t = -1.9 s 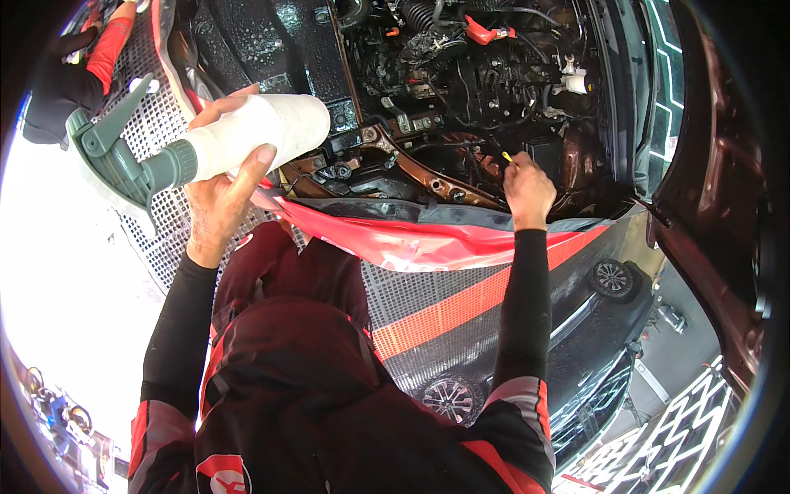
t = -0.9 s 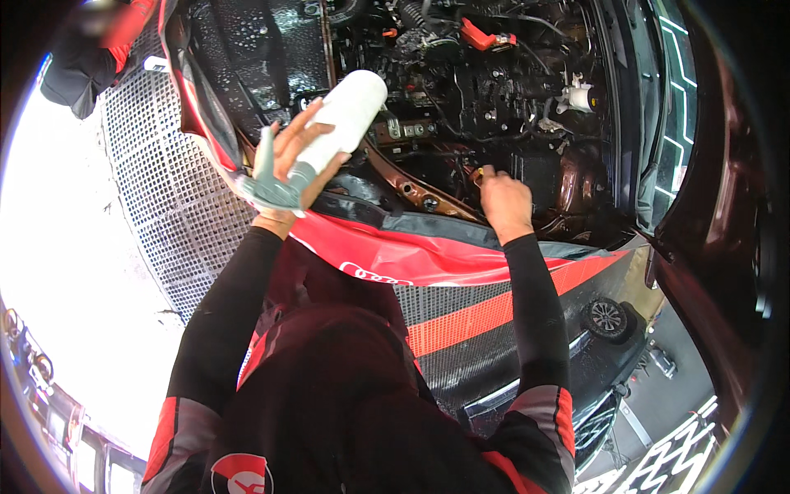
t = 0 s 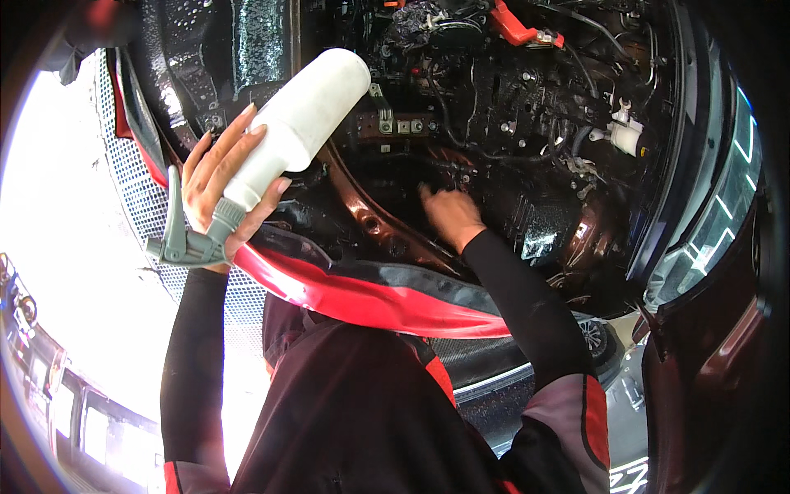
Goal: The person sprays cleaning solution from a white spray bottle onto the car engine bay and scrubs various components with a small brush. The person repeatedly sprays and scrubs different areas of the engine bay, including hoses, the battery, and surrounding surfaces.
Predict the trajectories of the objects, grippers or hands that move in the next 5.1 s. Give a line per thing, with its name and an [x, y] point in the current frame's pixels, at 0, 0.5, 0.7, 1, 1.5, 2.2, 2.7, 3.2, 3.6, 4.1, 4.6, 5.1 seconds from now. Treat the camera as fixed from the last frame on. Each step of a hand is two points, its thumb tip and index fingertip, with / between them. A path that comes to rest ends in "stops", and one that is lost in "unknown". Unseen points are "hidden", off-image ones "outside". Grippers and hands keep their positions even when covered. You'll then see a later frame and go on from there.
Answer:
left hand: [283, 179]/[261, 130] [285, 186]/[260, 132] [288, 189]/[264, 135] [289, 185]/[256, 134] [286, 189]/[251, 135] [288, 195]/[249, 141] [288, 195]/[249, 140] [287, 194]/[248, 140] [278, 192]/[239, 137] stops
right hand: [433, 205]/[425, 187] [416, 194]/[413, 172] [405, 201]/[401, 184] [401, 201]/[396, 190] [396, 191]/[391, 184] [380, 190]/[383, 187] [373, 193]/[380, 185] [378, 192]/[386, 190] [370, 185]/[376, 189] [364, 187]/[370, 189] stops

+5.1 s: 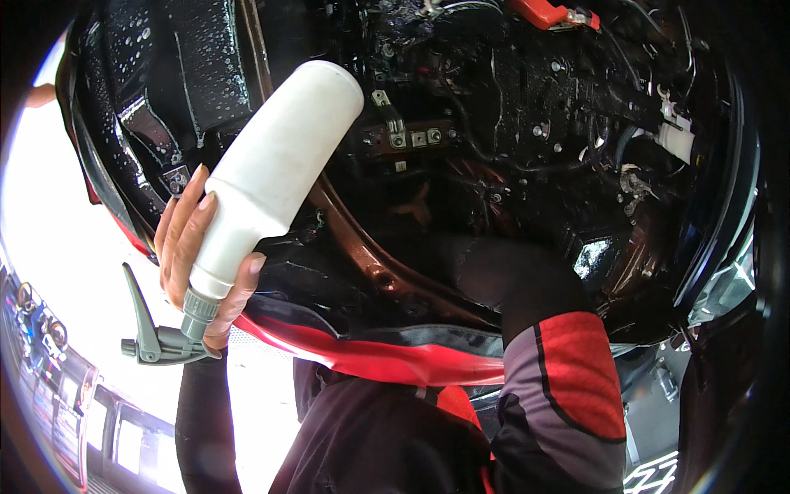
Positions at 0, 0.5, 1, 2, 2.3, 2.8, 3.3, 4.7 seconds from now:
white spray bottle with grey trigger: [257, 188] [259, 190] [258, 190] [259, 192] [259, 189] [252, 188] [248, 184] [241, 176]
small yellow and black brush: hidden hidden hidden hidden hidden [446, 182] [475, 186] hidden
left hand: [267, 253]/[210, 194] [268, 254]/[211, 196] [265, 262]/[205, 198] [272, 251]/[215, 191] [268, 245]/[216, 186] [259, 242]/[207, 183] [249, 245]/[194, 182] [238, 246]/[180, 171]
right hand: [383, 208]/[387, 206] [383, 208]/[387, 204] [379, 209]/[382, 204] [397, 216]/[395, 208] [447, 213]/[444, 209] [465, 184]/[464, 180] [473, 173]/[472, 166] [440, 177]/[440, 174]

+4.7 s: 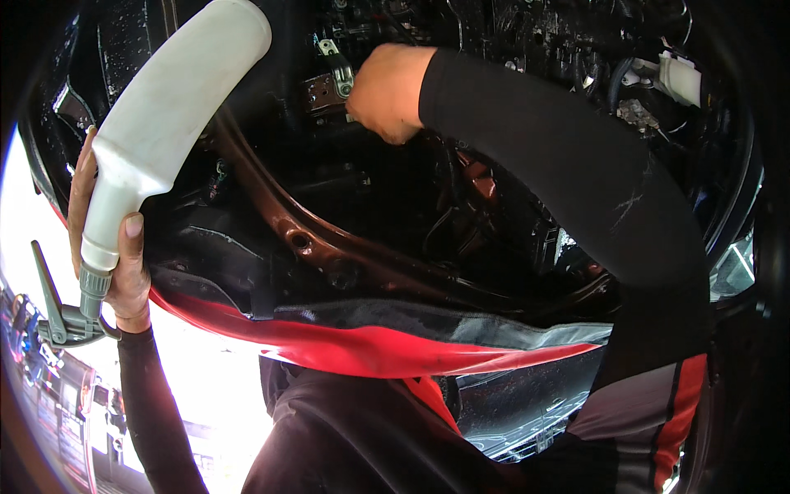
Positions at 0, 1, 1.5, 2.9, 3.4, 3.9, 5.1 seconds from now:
small yellow and black brush: hidden [404, 172] [405, 192] hidden hidden [376, 202] [415, 172]
left hand: [140, 215]/[93, 144] [132, 229]/[84, 150] [128, 229]/[79, 147] [128, 233]/[79, 154] [132, 232]/[80, 153] [140, 233]/[87, 162] [149, 228]/[97, 160]
right hand: [395, 126]/[395, 122] [398, 154]/[395, 148] [388, 167]/[387, 160] [371, 157]/[373, 153] [374, 154]/[372, 152] [370, 169]/[366, 168] [404, 152]/[406, 150]

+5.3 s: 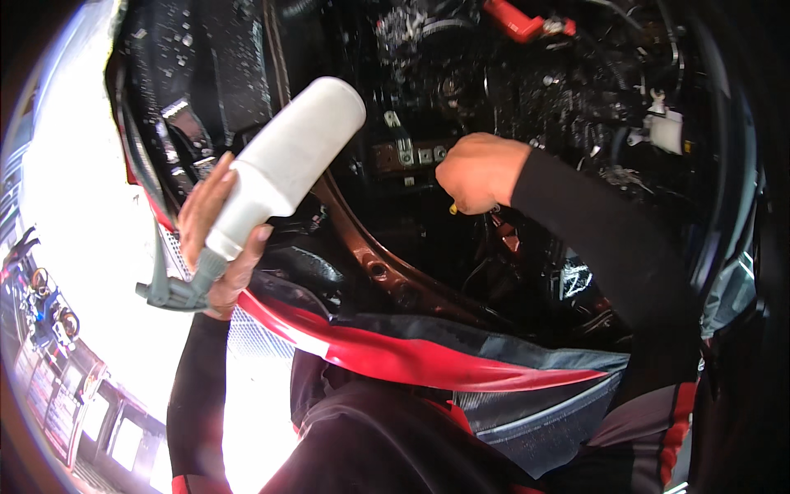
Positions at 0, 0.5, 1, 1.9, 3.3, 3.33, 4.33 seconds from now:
white spray bottle with grey trigger: [269, 180] [298, 161] [219, 184] [302, 335] [296, 339] [294, 341] [273, 334]
small yellow and black brush: [453, 209] [530, 254] [529, 259] [493, 287] [478, 303] [479, 302] [491, 285]
left hand: [273, 227]/[229, 172] [313, 199]/[279, 148] [212, 180]/[225, 123] [346, 249]/[320, 220] [346, 239]/[299, 233] [345, 241]/[301, 235] [281, 222]/[235, 206]
right hand: [468, 198]/[472, 195] [531, 284]/[543, 270] [533, 288]/[541, 279] [510, 306]/[523, 298] [496, 314]/[511, 306] [498, 314]/[511, 307] [513, 302]/[524, 296]

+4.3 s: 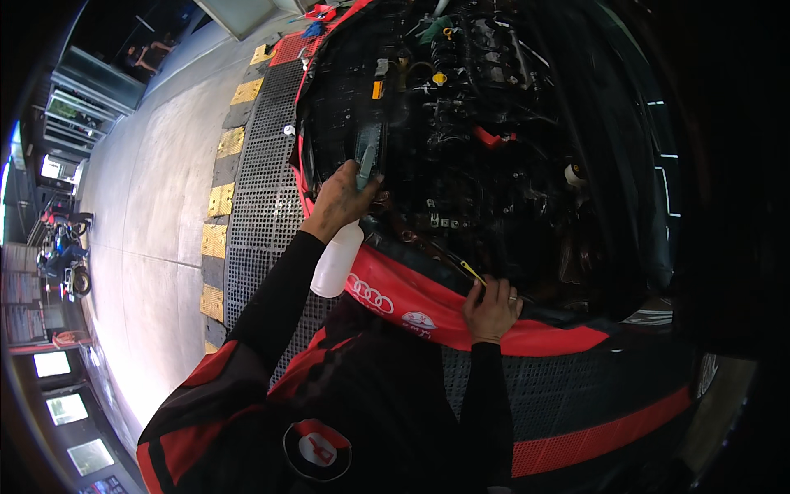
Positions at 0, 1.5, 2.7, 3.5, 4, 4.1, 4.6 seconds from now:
white spray bottle with grey trigger: [342, 245] [297, 287] [287, 212] [285, 218] [293, 227] [298, 227] [314, 238]
small yellow and black brush: [465, 266] [475, 274] [360, 270] [355, 272] [350, 277] [351, 279] [367, 295]
red fender cover: [407, 300] [407, 300] [401, 313] [401, 313] [409, 315] [413, 317] [418, 321]
left hand: [379, 178]/[359, 177] [340, 245]/[335, 245] [335, 217]/[339, 211] [334, 226]/[340, 223] [355, 230]/[360, 228] [360, 234]/[366, 231] [375, 254]/[382, 244]
right hand: [481, 281]/[488, 277] [479, 280]/[490, 278] [353, 286]/[360, 285] [352, 288]/[358, 288] [349, 297]/[355, 295] [350, 300]/[356, 298] [366, 314]/[372, 312]

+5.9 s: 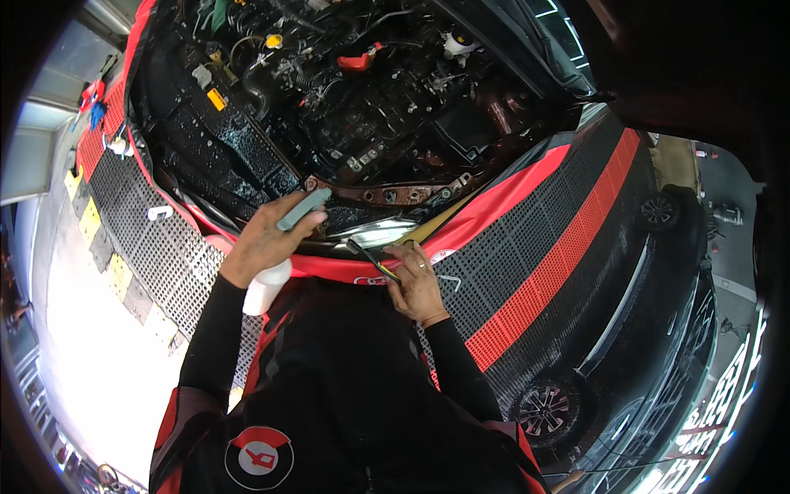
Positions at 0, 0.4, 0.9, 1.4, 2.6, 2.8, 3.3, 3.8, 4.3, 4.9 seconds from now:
white spray bottle with grey trigger: [272, 274] [337, 236] [342, 235] [298, 260] [331, 265] [333, 267] [319, 268] [311, 267] [309, 262] [309, 242]
small yellow and black brush: [375, 262] [376, 261] [378, 261] [470, 152] [487, 136] [466, 142] [442, 154] [469, 162] [495, 170] [485, 163]
left hand: [322, 215]/[319, 199] [419, 173]/[392, 168] [426, 170]/[405, 162] [328, 205]/[326, 187] [337, 235]/[332, 213] [345, 244]/[341, 218] [329, 244]/[326, 222] [326, 245]/[325, 222] [330, 245]/[330, 220] [332, 226]/[331, 207]
right hand: [391, 282]/[395, 276] [387, 279]/[391, 274] [385, 275]/[386, 265] [479, 179]/[482, 172] [493, 145]/[490, 136] [482, 151]/[478, 138] [463, 161]/[472, 149] [465, 162]/[478, 154] [494, 182]/[496, 175] [500, 167]/[493, 158]

